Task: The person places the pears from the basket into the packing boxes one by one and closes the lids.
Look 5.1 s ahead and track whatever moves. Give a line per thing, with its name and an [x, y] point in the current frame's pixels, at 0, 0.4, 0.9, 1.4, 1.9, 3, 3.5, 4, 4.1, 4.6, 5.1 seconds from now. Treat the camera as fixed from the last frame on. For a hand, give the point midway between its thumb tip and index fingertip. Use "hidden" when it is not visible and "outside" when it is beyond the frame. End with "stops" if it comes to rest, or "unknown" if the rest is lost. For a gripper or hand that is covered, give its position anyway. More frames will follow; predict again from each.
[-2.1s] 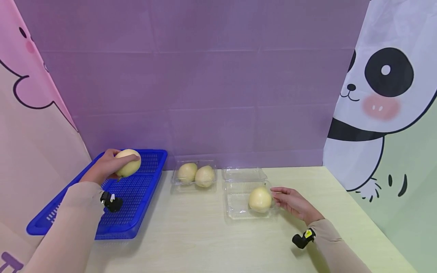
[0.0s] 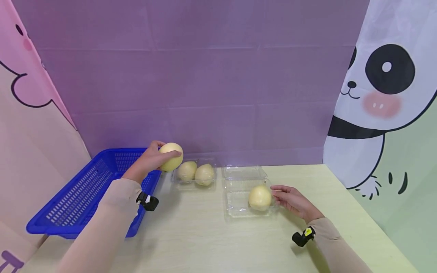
pale yellow pear: [171, 156] [185, 160] [204, 164] [217, 169] [226, 173] [235, 179] [239, 183] [240, 186] [240, 187] [241, 190] [239, 192]
left hand: [169, 149] [182, 152] [200, 157] [214, 162] [223, 166] [232, 172] [235, 174] [238, 180] [238, 181] [237, 183] [237, 186]

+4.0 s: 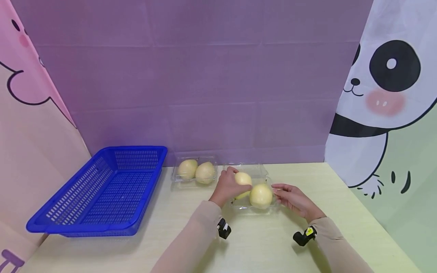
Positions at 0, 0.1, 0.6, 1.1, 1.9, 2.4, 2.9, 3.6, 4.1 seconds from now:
left hand: [238, 179] [239, 179] [238, 182] [238, 185] [229, 177] [222, 180] [220, 187] stops

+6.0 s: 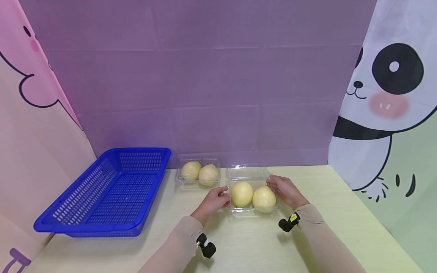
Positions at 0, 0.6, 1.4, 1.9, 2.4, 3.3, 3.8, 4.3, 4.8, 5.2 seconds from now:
right hand: [261, 176] [262, 174] [263, 171] [264, 170] [265, 168] [267, 171] [266, 175] [267, 175] [266, 178] [266, 179]

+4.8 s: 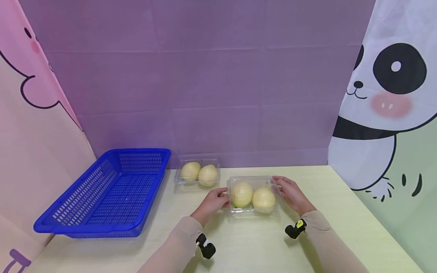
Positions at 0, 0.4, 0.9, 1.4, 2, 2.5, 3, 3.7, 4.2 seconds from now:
right hand: [267, 178] [266, 179] [266, 179] [266, 179] [266, 179] [267, 181] [271, 190] [271, 203] [272, 207]

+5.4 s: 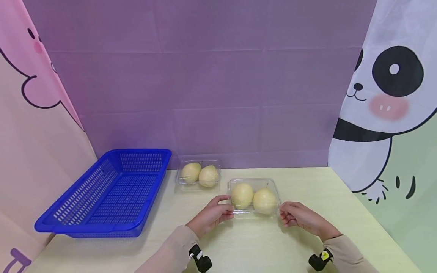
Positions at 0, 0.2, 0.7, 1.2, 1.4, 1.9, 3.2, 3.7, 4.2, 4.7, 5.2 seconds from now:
left hand: [225, 201] [225, 201] [226, 201] [226, 201] [225, 201] [225, 194] [236, 197] [236, 197] [236, 198] [236, 197] [235, 194]
right hand: [272, 209] [272, 209] [272, 209] [272, 209] [272, 209] [272, 209] [271, 202] [264, 195] [258, 200] stops

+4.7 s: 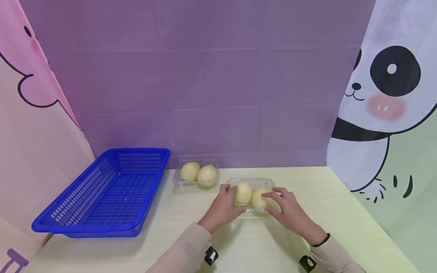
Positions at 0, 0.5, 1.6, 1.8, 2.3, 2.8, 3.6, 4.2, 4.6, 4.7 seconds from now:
pale yellow pear: [242, 194] [242, 192] [240, 184] [239, 183] [239, 179] [237, 174] [236, 170] stops
clear plastic clamshell box: [252, 196] [251, 194] [249, 185] [248, 184] [247, 181] [245, 176] [243, 172] stops
pale yellow pear: [262, 199] [262, 198] [259, 189] [258, 188] [257, 184] [255, 180] [253, 174] stops
left hand: [235, 196] [234, 193] [232, 184] [232, 182] [231, 179] [230, 175] [228, 171] stops
right hand: [257, 201] [256, 198] [254, 188] [253, 187] [252, 183] [250, 178] [248, 173] stops

